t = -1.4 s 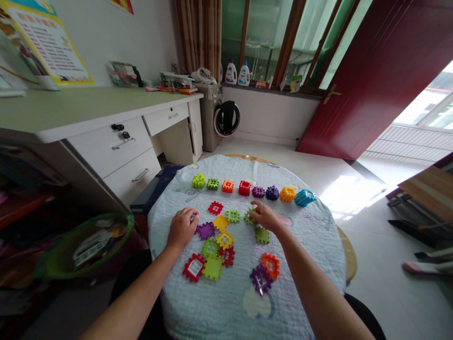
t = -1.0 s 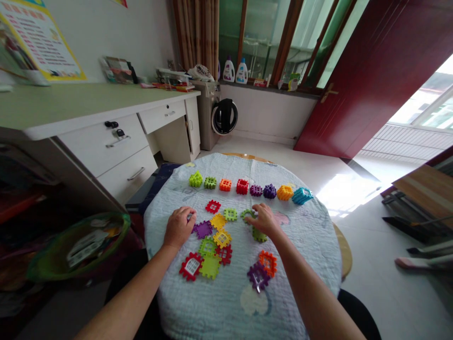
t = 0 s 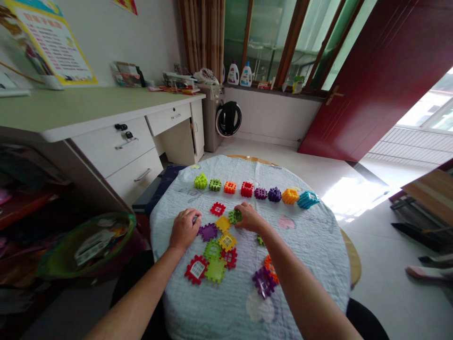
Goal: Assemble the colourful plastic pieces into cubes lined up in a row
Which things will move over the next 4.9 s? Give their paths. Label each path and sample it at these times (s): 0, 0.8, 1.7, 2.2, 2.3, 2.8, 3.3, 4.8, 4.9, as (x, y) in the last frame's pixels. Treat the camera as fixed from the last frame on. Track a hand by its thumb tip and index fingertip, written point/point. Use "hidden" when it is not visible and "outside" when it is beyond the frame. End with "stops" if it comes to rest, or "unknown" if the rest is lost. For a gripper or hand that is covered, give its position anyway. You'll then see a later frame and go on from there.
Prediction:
green window tile: (236, 216) (234, 213) (214, 180) stops
green window tile: (234, 218) (234, 215) (214, 182) hidden hidden hidden hidden hidden hidden
solid lime tile: (216, 270) (216, 270) (216, 270) (216, 270) (216, 270) (216, 270) (216, 270) (240, 216) (232, 205)
left hand: (199, 217)/(201, 217) (199, 218)/(201, 217) (201, 219)/(202, 207) (201, 218)/(201, 209) (202, 216)/(201, 211) (191, 211)/(196, 211) (192, 210)/(196, 211) (196, 211)/(198, 212) (197, 211)/(198, 213)
right hand: (236, 226)/(234, 212) (234, 225)/(232, 210) (215, 188)/(216, 179) (233, 190)/(235, 178) (248, 201)/(247, 191) (266, 243)/(263, 229) (241, 249)/(240, 230) (239, 223)/(239, 212) (230, 212)/(231, 201)

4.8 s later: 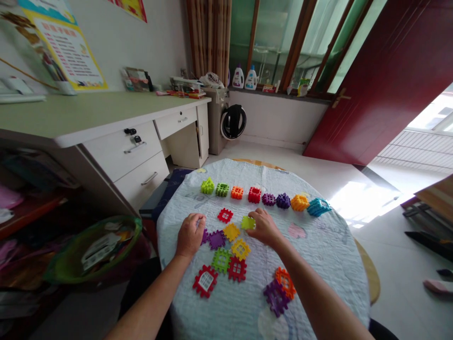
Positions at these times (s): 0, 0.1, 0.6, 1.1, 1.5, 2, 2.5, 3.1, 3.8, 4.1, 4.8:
solid lime tile: (248, 223) (240, 211) (212, 194) (208, 183) stops
solid green tile: (273, 245) (273, 245) (273, 245) (273, 245) (273, 245) (273, 245) (277, 240) (266, 225) (223, 186) stops
right hand: (247, 230)/(247, 218) (238, 219)/(239, 208) (210, 201)/(213, 191) (206, 187)/(209, 179) (207, 184)/(211, 174) (281, 230)/(280, 222) (278, 245)/(276, 232) (266, 232)/(266, 221) (224, 192)/(226, 183) (224, 195)/(225, 181) (260, 225)/(257, 215)

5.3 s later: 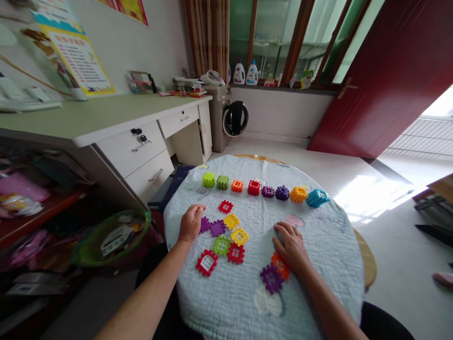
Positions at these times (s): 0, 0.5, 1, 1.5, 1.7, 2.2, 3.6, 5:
solid purple tile: (217, 228) (217, 228) (217, 228) (219, 222) (220, 222) (222, 221) (256, 221) (259, 224)
solid purple tile: (205, 225) (203, 225) (207, 222) (215, 224) (218, 225) (221, 223) (256, 223) (258, 226)
left hand: (202, 208)/(206, 209) (206, 224)/(206, 211) (209, 226)/(212, 211) (220, 222)/(221, 225) (220, 215)/(224, 217) (222, 231)/(226, 216) (255, 230)/(255, 217) (211, 209)/(211, 207)
right hand: (275, 238)/(273, 228) (277, 236)/(274, 229) (282, 241)/(278, 233) (283, 240)/(279, 233) (283, 240)/(279, 232) (283, 236)/(280, 229) (283, 239)/(279, 231) (260, 234)/(258, 222)

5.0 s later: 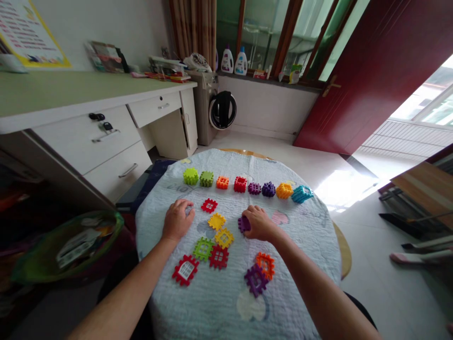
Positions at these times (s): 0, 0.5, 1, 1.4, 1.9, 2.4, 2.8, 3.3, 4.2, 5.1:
solid purple tile: (244, 224) (256, 184) (257, 186) (256, 187) (256, 187) (256, 187) (256, 187) (256, 187) hidden hidden
solid purple tile: (243, 226) (255, 186) (256, 188) hidden hidden hidden hidden hidden hidden hidden
purple window tile: (256, 280) (256, 280) (256, 280) (256, 280) (253, 260) (253, 246) (251, 234) (249, 236) (255, 185) (255, 184)
orange window tile: (265, 265) (265, 265) (265, 265) (265, 265) (262, 260) (265, 247) (262, 236) (261, 237) (257, 239) (257, 239)
light green window tile: (203, 249) (203, 249) (203, 249) (203, 249) (203, 249) (205, 245) (222, 228) stops
red tile with white arched window: (185, 270) (185, 270) (185, 270) (185, 270) (185, 270) (191, 265) (216, 245) stops
left hand: (192, 209)/(193, 207) (191, 209)/(193, 207) (190, 209)/(193, 207) (191, 211)/(193, 208) (198, 222)/(196, 213) (191, 275)/(201, 243) (220, 254)/(221, 231) (202, 208)/(200, 201) stops
right hand: (246, 234)/(243, 221) (257, 190)/(256, 180) (257, 194)/(257, 181) (258, 264)/(252, 252) (257, 277)/(246, 253) (261, 259)/(257, 240) (257, 241)/(256, 232) (248, 248)/(250, 234) (257, 193)/(255, 184) (246, 235)/(243, 223)

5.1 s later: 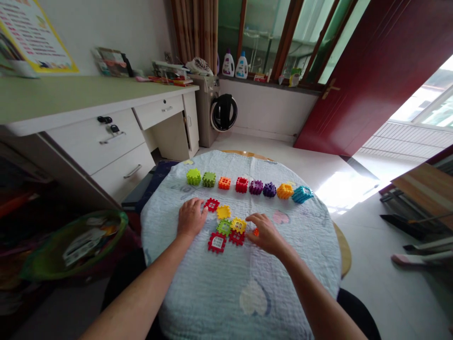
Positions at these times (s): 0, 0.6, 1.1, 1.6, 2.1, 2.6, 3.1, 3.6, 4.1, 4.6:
yellow window tile: (239, 225) (246, 215) (251, 214) (250, 215) (249, 215) (247, 216) (244, 215) (287, 187) (285, 189) hidden
solid yellow tile: (224, 212) (224, 212) (222, 214) (228, 208) (231, 205) (246, 214) (244, 213) (288, 186) stops
right hand: (247, 234)/(244, 222) (252, 211)/(247, 212) (232, 217)/(222, 211) (235, 207)/(231, 199) (230, 211)/(229, 198) (245, 221)/(245, 209) (244, 222)/(245, 211) (289, 192)/(287, 180) (289, 193)/(284, 182) (264, 233)/(261, 219)

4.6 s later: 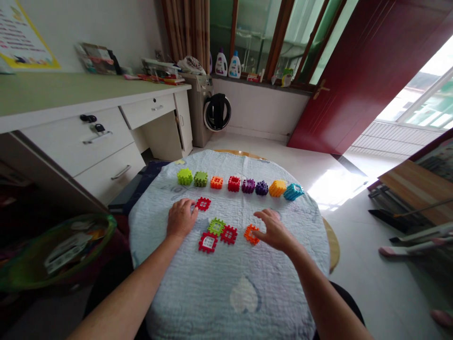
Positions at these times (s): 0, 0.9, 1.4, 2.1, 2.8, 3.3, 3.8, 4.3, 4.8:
orange window tile: (252, 234) (257, 226) (251, 218) (217, 179) stops
light green window tile: (217, 227) (217, 227) (217, 227) (217, 227) (217, 227) (217, 223) (221, 221) (215, 222) (204, 213)
red four-pane window tile: (229, 234) (229, 234) (229, 234) (229, 234) (229, 234) (229, 234) (229, 234) (229, 234) (240, 218)
left hand: (196, 208)/(196, 204) (195, 208)/(195, 205) (195, 210)/(197, 205) (193, 211)/(196, 208) (194, 210)/(196, 208) (194, 209)/(196, 208) (197, 209)/(199, 206) (210, 218)/(210, 219) (197, 216)/(202, 215)
right hand: (255, 231)/(252, 217) (252, 231)/(258, 220) (247, 224)/(250, 215) (216, 184)/(220, 179) (215, 219)/(218, 208) (221, 224)/(221, 219) (223, 220)/(219, 217) (218, 225)/(215, 213) (238, 217)/(234, 212)

